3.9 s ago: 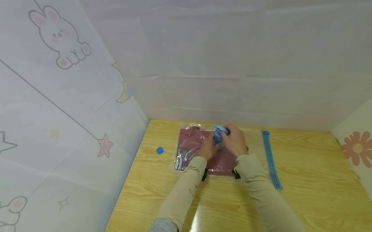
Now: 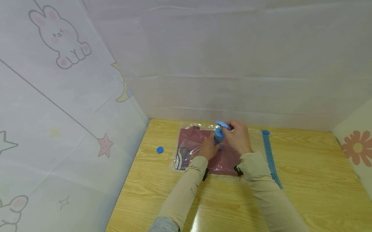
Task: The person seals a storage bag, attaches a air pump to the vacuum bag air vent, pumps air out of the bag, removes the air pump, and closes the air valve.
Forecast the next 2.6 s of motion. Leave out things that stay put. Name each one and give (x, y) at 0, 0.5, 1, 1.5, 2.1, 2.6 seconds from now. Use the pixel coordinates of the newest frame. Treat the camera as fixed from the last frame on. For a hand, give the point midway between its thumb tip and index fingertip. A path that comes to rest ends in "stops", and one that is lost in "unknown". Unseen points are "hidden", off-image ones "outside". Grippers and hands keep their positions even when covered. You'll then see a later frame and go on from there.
right hand: (227, 127) (225, 130) (226, 129) (227, 127) (235, 111) (234, 111)

